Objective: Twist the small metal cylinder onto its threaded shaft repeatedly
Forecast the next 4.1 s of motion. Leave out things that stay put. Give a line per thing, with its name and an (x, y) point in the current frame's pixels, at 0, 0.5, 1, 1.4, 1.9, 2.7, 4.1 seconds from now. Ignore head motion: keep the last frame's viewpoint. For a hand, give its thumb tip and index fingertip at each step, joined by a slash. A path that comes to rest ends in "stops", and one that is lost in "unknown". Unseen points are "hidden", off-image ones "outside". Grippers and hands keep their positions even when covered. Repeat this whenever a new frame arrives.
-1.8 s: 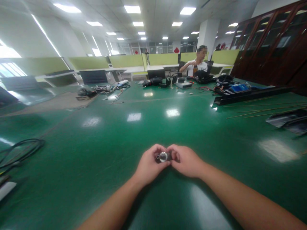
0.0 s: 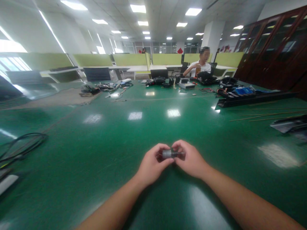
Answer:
small metal cylinder on threaded shaft: (168, 154) (169, 154) (169, 154) (169, 154) (168, 153) (167, 150) (165, 149)
left hand: (173, 160)/(171, 152) (173, 159)/(171, 152) (174, 159)/(170, 152) (174, 159)/(170, 151) (173, 158)/(169, 150) (171, 154)/(168, 147) (169, 152)/(166, 145)
right hand: (176, 158)/(172, 150) (176, 157)/(172, 152) (176, 157)/(173, 155) (176, 157)/(173, 156) (176, 157)/(175, 156) (175, 153)/(175, 153) (177, 151)/(177, 151)

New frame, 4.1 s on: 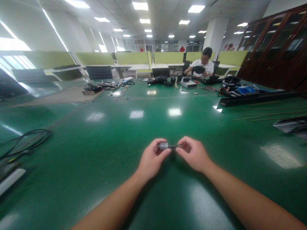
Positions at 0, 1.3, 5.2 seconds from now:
right hand: (178, 149)/(178, 149) (179, 147)/(180, 147) (167, 175)/(165, 167)

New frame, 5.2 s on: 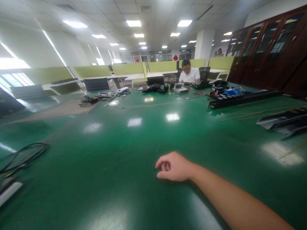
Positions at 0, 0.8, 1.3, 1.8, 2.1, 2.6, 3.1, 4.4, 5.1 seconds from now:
small metal cylinder on threaded shaft: hidden hidden (155, 157) (153, 163) (154, 161) (156, 159) stops
right hand: (157, 178)/(156, 171) (158, 178)/(157, 172) (165, 161)/(161, 155) (165, 165)/(159, 156) (164, 166)/(158, 158) (163, 164)/(158, 157) (164, 163)/(160, 157) (163, 163)/(159, 160) (164, 165)/(160, 160)

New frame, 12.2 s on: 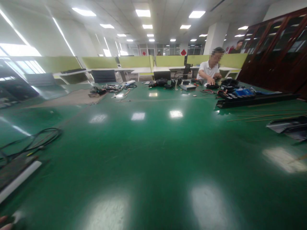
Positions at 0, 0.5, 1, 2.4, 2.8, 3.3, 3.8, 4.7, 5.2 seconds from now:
small metal cylinder on threaded shaft: hidden (137, 145) (164, 151) (163, 150) (163, 148) (163, 146) (163, 146) (165, 149) (166, 149)

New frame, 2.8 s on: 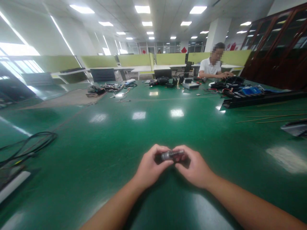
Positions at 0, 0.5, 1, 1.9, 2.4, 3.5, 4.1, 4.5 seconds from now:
right hand: (179, 165)/(173, 154) (180, 168)/(167, 149) (178, 164)/(169, 151) (179, 161)/(175, 158) (178, 160)/(175, 158) (177, 158)/(176, 157) (177, 157)/(177, 156) (178, 156)/(178, 154)

